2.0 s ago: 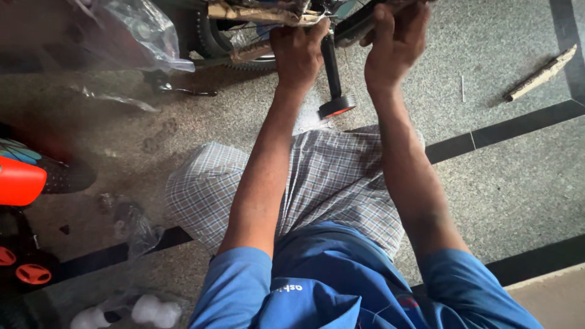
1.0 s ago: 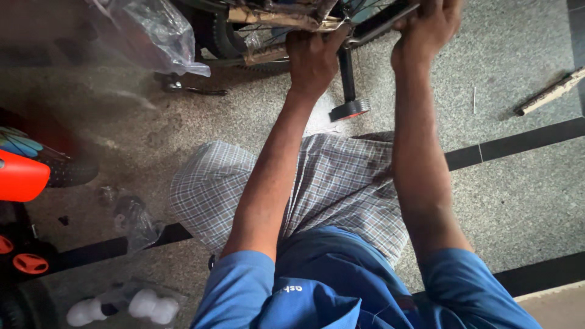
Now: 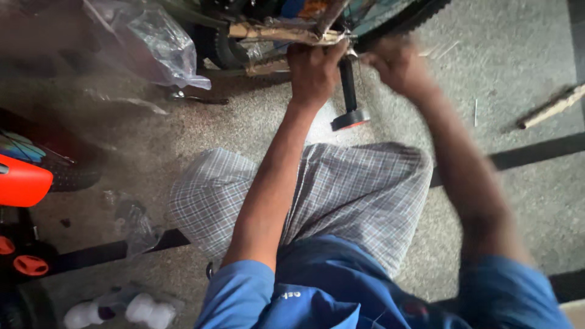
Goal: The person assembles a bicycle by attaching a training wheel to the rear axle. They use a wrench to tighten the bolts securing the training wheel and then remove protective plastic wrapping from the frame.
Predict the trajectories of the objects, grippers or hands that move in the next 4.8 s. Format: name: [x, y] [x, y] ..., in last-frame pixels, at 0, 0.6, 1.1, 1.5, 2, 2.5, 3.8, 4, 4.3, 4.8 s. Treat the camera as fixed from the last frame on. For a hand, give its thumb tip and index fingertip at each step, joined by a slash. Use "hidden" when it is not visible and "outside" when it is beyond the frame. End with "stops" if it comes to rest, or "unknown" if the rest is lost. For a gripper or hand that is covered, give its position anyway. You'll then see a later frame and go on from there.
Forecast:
long silver ring wrench: [402, 55] [407, 40] [413, 23] [369, 70] [407, 47] [388, 62] [380, 68] [370, 72] [373, 65] [402, 59]
bicycle with training wheel: [313, 37] [313, 37] [313, 37] [313, 37] [304, 37] [306, 34] [291, 47] [291, 47] [295, 39] [324, 39]
left hand: [333, 54]/[344, 40] [332, 55]/[341, 41] [331, 56]/[341, 41] [341, 64]/[341, 40] [342, 63]/[339, 42] [340, 64]/[335, 40] [327, 74]/[323, 52] [325, 77]/[320, 55] [331, 68]/[326, 47] [358, 65]/[355, 44]
right hand: [359, 59]/[363, 55] [352, 60]/[364, 56] [367, 59]/[375, 52] [347, 66]/[352, 69] [353, 62]/[368, 56] [352, 65]/[362, 59] [337, 74]/[349, 70] [331, 74]/[344, 71] [339, 72]/[345, 62] [387, 63]/[394, 55]

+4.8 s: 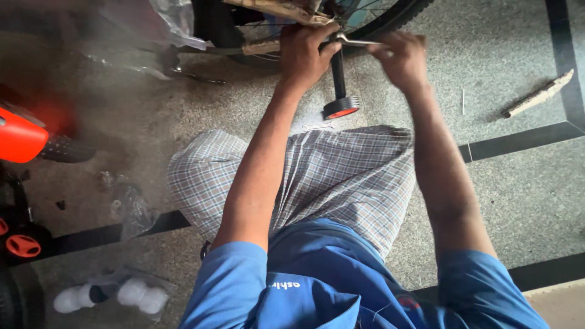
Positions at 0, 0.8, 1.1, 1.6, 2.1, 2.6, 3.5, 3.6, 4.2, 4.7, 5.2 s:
long silver ring wrench: [384, 44] [405, 30] [391, 12] [393, 24] [403, 39] [365, 18] [347, 64] [346, 66] [369, 58] [389, 29] [400, 14]
left hand: [340, 46]/[337, 24] [334, 48]/[341, 32] [327, 53]/[337, 32] [334, 52]/[336, 30] [340, 44]/[338, 27] [330, 48]/[337, 34] [330, 37]/[336, 27] [330, 37]/[336, 27] [330, 33]/[336, 24] [334, 35]/[338, 27] [336, 33]/[341, 27]
right hand: [370, 48]/[376, 40] [445, 11]/outside outside [395, 16]/[386, 7] [440, 29]/[422, 26] [356, 16]/[354, 15] [346, 57]/[342, 67] [344, 56]/[341, 67] [370, 49]/[363, 55] [383, 23]/[378, 20] [390, 15]/[382, 18]

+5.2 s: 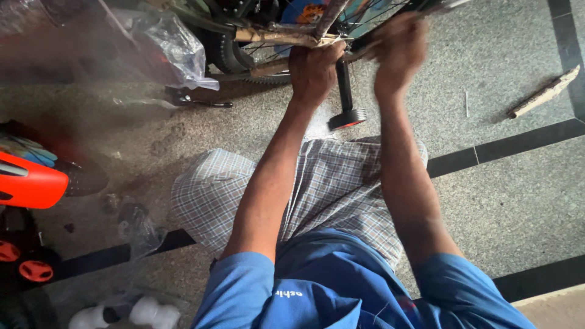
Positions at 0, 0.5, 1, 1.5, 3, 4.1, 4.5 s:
long silver ring wrench: [402, 29] [407, 38] [394, 63] [393, 36] [418, 58] [374, 96] [361, 113]
left hand: [339, 50]/[345, 44] [335, 46]/[343, 39] [335, 49]/[341, 43] [333, 51]/[339, 43] [345, 65]/[332, 53] [343, 56]/[337, 50] [329, 54]/[340, 39]
right hand: [392, 31]/[384, 34] [405, 37]/[400, 34] [404, 49]/[401, 50] [388, 34]/[382, 35] [431, 41]/[416, 31] [373, 94]/[375, 73] [353, 111]/[354, 90]

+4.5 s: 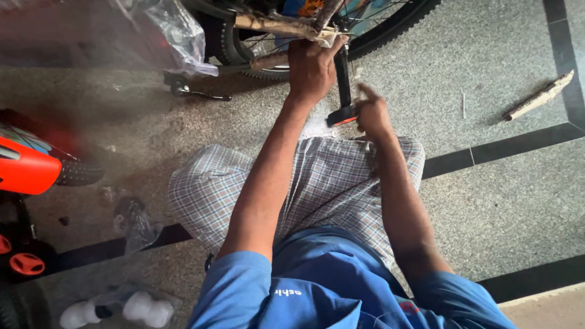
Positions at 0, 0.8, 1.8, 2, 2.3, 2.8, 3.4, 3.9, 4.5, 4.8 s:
long silver ring wrench: [364, 110] [408, 51] [409, 33] [412, 36] [407, 37] [381, 56] [402, 53] [373, 78] [370, 73] [363, 79]
left hand: [333, 49]/[345, 34] [330, 63]/[344, 40] [343, 63]/[345, 45] [344, 64]/[344, 46] [343, 63]/[344, 45] [339, 63]/[341, 43] [339, 66]/[342, 48] [323, 74]/[324, 55] [266, 101]/[264, 99] [295, 88]/[298, 91]
right hand: [356, 107]/[357, 86] [410, 46]/[399, 44] outside [468, 6]/outside [434, 13]/[447, 7] [350, 60]/[359, 53] [361, 66]/[375, 54] [348, 80]/[365, 80] [338, 78]/[357, 67] [332, 83]/[352, 74]

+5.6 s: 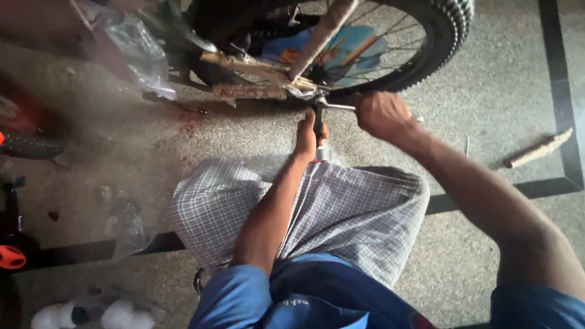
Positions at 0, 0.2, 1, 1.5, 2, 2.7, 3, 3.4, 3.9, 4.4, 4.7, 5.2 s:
long silver ring wrench: [370, 111] [357, 110] [354, 119] [361, 103] [337, 119] [356, 121] [360, 111] [350, 100] [334, 140] [299, 177] [279, 185] hidden
bicycle with training wheel: [291, 79] [286, 74] [292, 74] [284, 72] [290, 77] [295, 74] [295, 74] [291, 82] [286, 67] [280, 78] [286, 74] hidden
left hand: [307, 109]/[322, 132] [306, 106]/[320, 131] [313, 107]/[324, 129] [332, 120]/[321, 132] [332, 121]/[325, 130] [333, 122]/[327, 130] [335, 123]/[326, 134] [332, 126]/[323, 136] [302, 115]/[297, 117] [230, 66]/[243, 61] [253, 67]/[262, 59] unknown
right hand: [358, 107]/[358, 102] [349, 104]/[351, 99] [338, 111]/[351, 109] [364, 116]/[357, 108] [336, 117]/[336, 110] [344, 114]/[358, 110] [358, 118]/[361, 106] [354, 118]/[354, 109] [331, 127]/[340, 125] [308, 157]/[313, 154] [295, 158]/[299, 159] [298, 150]/[299, 137]

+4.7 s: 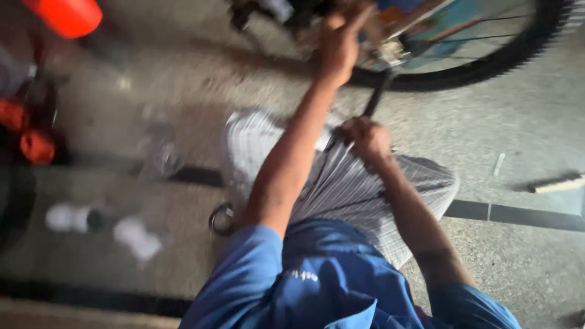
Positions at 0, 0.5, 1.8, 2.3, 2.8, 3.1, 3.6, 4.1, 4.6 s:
long silver ring wrench: [361, 139] hidden [342, 80] stops
small silver open-end wrench: hidden hidden [358, 121] [358, 122] [359, 122] [374, 115] [435, 44] [428, 3] [429, 4]
bicycle with training wheel: [377, 35] hidden [417, 87] [417, 87] [417, 32] [415, 40] [419, 41] [428, 37] [430, 38]
right hand: [349, 125]/[352, 128] [345, 120]/[349, 107] [364, 132]/[366, 130] [352, 137]/[354, 129] [364, 125]/[360, 121] [371, 122]/[376, 110] [419, 47]/[423, 50] [416, 3]/[420, 19] [418, 12]/[421, 19]

